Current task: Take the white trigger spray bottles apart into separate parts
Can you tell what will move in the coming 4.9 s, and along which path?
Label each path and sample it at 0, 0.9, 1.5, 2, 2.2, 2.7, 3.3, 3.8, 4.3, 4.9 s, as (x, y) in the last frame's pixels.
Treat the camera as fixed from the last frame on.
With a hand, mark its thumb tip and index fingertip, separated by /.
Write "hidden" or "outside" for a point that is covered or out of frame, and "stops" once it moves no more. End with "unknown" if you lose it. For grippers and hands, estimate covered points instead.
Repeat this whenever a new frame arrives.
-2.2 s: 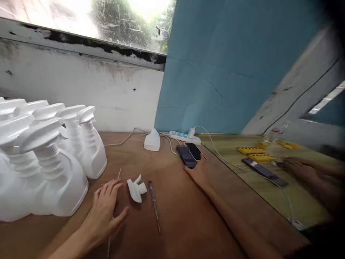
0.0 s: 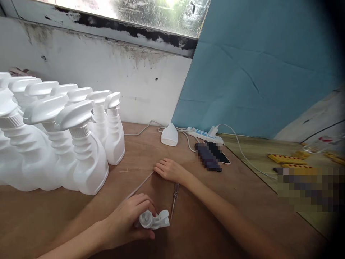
white trigger spray head: (154, 219) (155, 197) (156, 199) (155, 197) (154, 198) (153, 197) (152, 195) (142, 189) (132, 182) (127, 178)
thin translucent dip tube: (137, 189) (186, 174) (199, 174) (202, 190) (201, 212) (190, 184) (151, 147) (162, 157) (166, 151) (163, 153)
white plastic bottle body: (169, 135) (169, 135) (169, 135) (169, 135) (169, 135) (169, 135) (168, 135) (171, 138) (186, 141) (209, 145)
left hand: (155, 237)/(156, 218) (161, 204)/(157, 202) (161, 205)/(158, 206) (164, 202)/(159, 204) (162, 202)/(158, 204) (161, 201)/(159, 202) (155, 191)/(148, 189) (151, 184)/(144, 179) (137, 169)/(136, 173) (133, 168)/(133, 168)
right hand: (157, 169)/(157, 174) (168, 184)/(166, 188) (163, 189)/(160, 193) (159, 193)/(158, 197) (158, 194)/(156, 197) (156, 195)/(154, 195) (163, 144)/(166, 131) (176, 146)/(177, 139) unknown

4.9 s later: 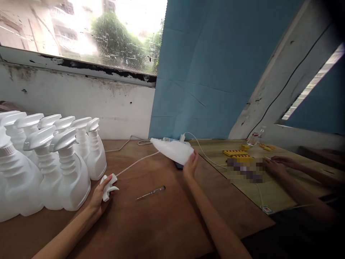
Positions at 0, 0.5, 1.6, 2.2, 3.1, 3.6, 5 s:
white trigger spray head: (109, 187) (101, 186) (112, 195) (107, 195) (112, 191) (111, 187) (110, 188)
white plastic bottle body: (175, 150) (191, 157) (151, 172) (147, 175) (151, 174) (152, 173) (149, 170)
left hand: (113, 177)/(113, 178) (107, 176)/(107, 176) (121, 181)/(119, 185) (115, 181)/(116, 184) (120, 183)/(117, 184) (120, 183)/(116, 179) (119, 186)/(115, 178)
right hand: (192, 154)/(192, 148) (208, 155)/(206, 154) (170, 161)/(169, 155) (165, 168)/(165, 157) (168, 165)/(167, 157) (168, 166)/(167, 157) (163, 168)/(167, 155)

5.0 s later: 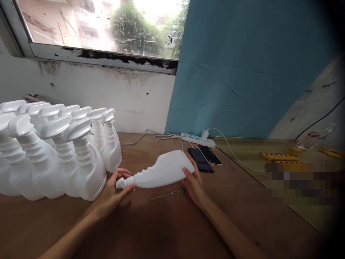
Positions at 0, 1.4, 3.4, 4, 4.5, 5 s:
white trigger spray head: (124, 184) (123, 185) (152, 135) (139, 135) (142, 134) (134, 124)
white plastic bottle body: (167, 169) (165, 173) (140, 178) (133, 176) (137, 171) (133, 159)
left hand: (133, 183)/(129, 174) (131, 180)/(128, 182) unknown
right hand: (184, 169)/(189, 154) (184, 166)/(181, 163) (137, 142)/(140, 143) (125, 147)/(131, 142) (129, 144)/(137, 132) (131, 168)/(137, 153)

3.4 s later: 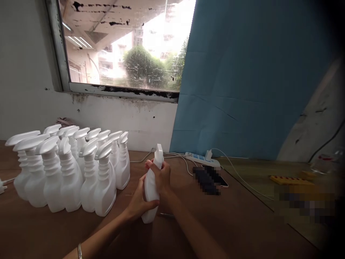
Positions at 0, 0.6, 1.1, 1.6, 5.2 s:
white trigger spray head: (158, 155) (148, 155) (150, 153) (143, 144) (143, 141)
white plastic bottle body: (151, 193) (145, 191) (148, 187) (143, 176) (141, 172)
white plastic bottle body: (106, 191) (106, 191) (106, 191) (106, 191) (161, 199)
white trigger spray head: (104, 150) (104, 150) (104, 150) (104, 150) (200, 186)
right hand: (148, 161)/(150, 163) (139, 165)/(143, 161) (141, 163)/(147, 153) (141, 185)/(145, 170) (191, 181)/(190, 183)

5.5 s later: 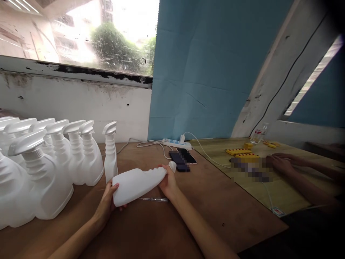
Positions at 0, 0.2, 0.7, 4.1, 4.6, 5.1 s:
white plastic bottle body: (137, 184) (143, 181) (145, 184) (150, 145) stops
white trigger spray head: (171, 167) (176, 167) (177, 166) (156, 163) (139, 187) (123, 201)
thin translucent dip tube: hidden hidden hidden hidden (167, 166) (162, 187)
left hand: (120, 182)/(120, 177) (131, 199)/(119, 173) (136, 203)/(125, 179) unknown
right hand: (163, 164)/(161, 166) (167, 163)/(165, 165) (169, 162)/(167, 165) (156, 158)/(156, 160) (149, 176)/(149, 178) (136, 194)/(135, 196)

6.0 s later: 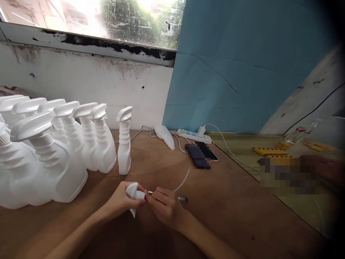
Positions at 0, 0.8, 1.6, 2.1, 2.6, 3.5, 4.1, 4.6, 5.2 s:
clear-handled screwdriver: (179, 198) (179, 198) (188, 194) (153, 202) (154, 204) (150, 201) (155, 198) (164, 183) (158, 199)
white trigger spray head: (134, 195) (123, 186) (134, 189) (133, 188) (135, 192) (139, 187) (137, 187) (135, 192) (136, 189)
thin translucent dip tube: (175, 190) (150, 203) (140, 208) stops
left hand: (148, 202)/(146, 197) (129, 173)/(131, 181) (139, 171)/(137, 185) (138, 172)/(139, 184) (142, 175)/(139, 189) (143, 171)/(143, 185) (141, 171)/(141, 184) (143, 176)/(139, 190) (141, 173)/(139, 188)
right hand: (150, 197)/(145, 199) (120, 219)/(114, 215) (199, 186)/(198, 187) (164, 208)/(162, 204) (157, 205)/(159, 213) (151, 203)/(152, 214) (153, 198)/(158, 204) (164, 179)/(173, 178) (154, 199)/(161, 203)

